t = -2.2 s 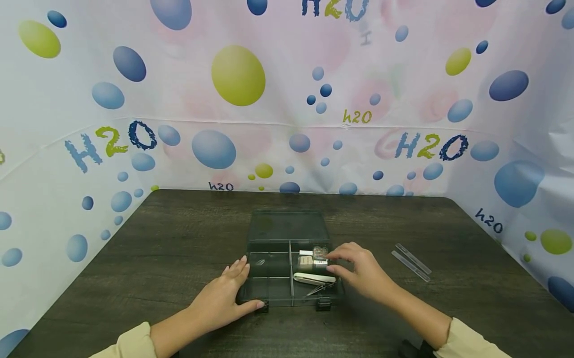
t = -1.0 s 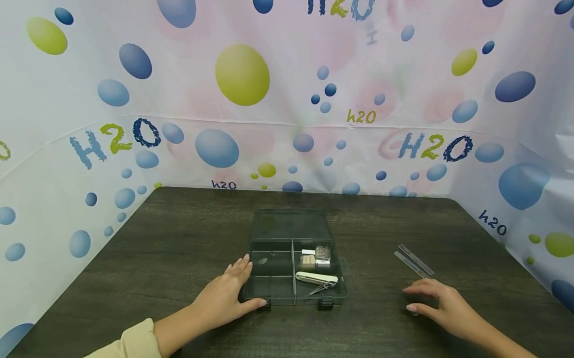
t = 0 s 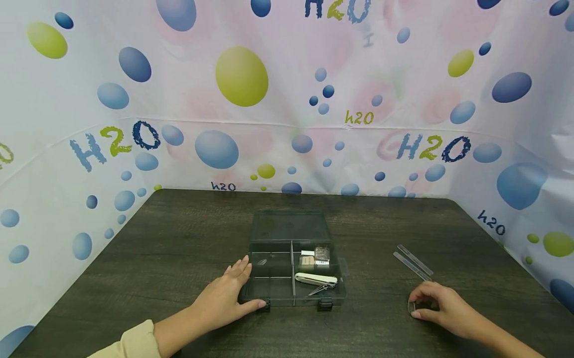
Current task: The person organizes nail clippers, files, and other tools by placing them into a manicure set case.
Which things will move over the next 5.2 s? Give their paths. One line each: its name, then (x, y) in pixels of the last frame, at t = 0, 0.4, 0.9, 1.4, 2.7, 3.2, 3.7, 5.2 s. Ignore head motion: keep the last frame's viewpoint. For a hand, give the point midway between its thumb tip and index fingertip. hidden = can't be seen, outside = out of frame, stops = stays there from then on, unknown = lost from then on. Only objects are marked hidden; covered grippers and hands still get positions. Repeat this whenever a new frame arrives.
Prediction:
small clear plastic nail tip: (413, 307) (405, 301) (386, 293) (362, 282) (291, 259) (276, 255) (272, 256) (276, 262)
right hand: (410, 310) (403, 305) (384, 294) (361, 285) (289, 262) (273, 257) (269, 257) (301, 228)

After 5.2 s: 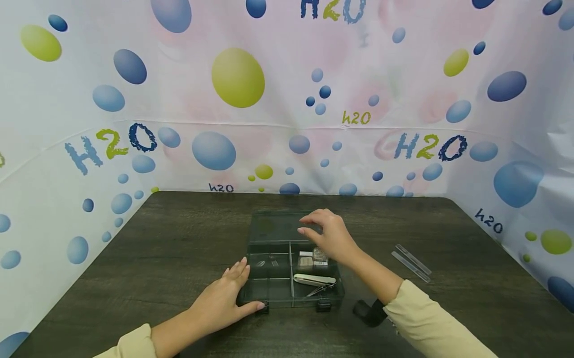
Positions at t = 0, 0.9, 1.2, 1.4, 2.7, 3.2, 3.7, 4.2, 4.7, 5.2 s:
clear glass nail file: (411, 267) (411, 267) (411, 267) (411, 267) (410, 267) (408, 268) (405, 268) (403, 265) (395, 260) (379, 257)
right hand: (298, 229) (362, 239) (391, 243) (402, 249) (423, 278) (424, 279) (422, 277) (418, 275) (410, 271) (396, 269)

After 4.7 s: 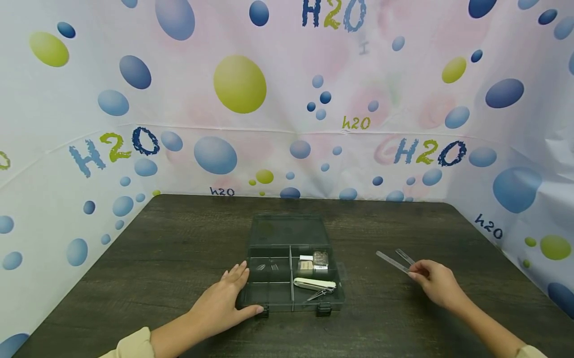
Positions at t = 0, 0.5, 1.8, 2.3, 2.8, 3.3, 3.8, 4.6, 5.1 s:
clear glass nail file: (395, 264) (379, 261) (310, 268) (290, 276) (278, 280) (267, 285) stops
right hand: (411, 275) (396, 273) (326, 276) (307, 278) (295, 281) (282, 284) (281, 287) (281, 288) (280, 280)

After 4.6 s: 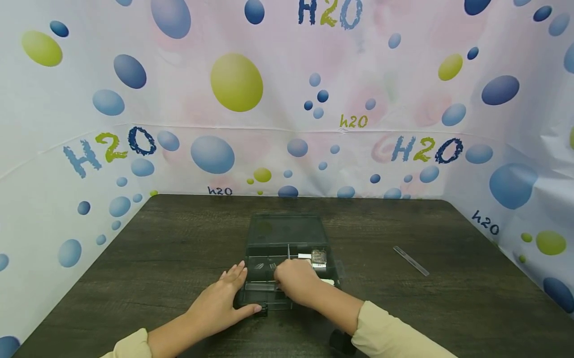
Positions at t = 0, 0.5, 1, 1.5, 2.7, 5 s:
right hand: (280, 286) (279, 278) (302, 269) (332, 267) (393, 250) unknown

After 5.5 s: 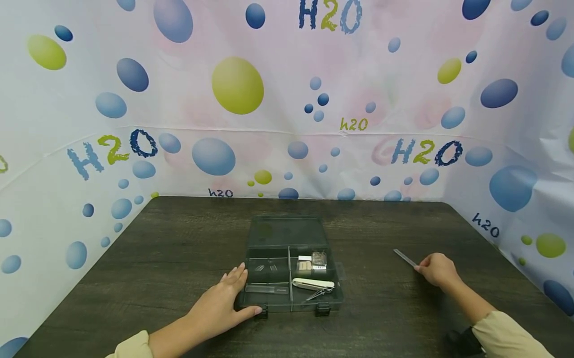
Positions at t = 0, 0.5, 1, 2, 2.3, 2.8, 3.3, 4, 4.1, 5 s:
clear glass nail file: hidden hidden (401, 257) (374, 265) (363, 269) (349, 274) (326, 281) (292, 286) (287, 289) (264, 299)

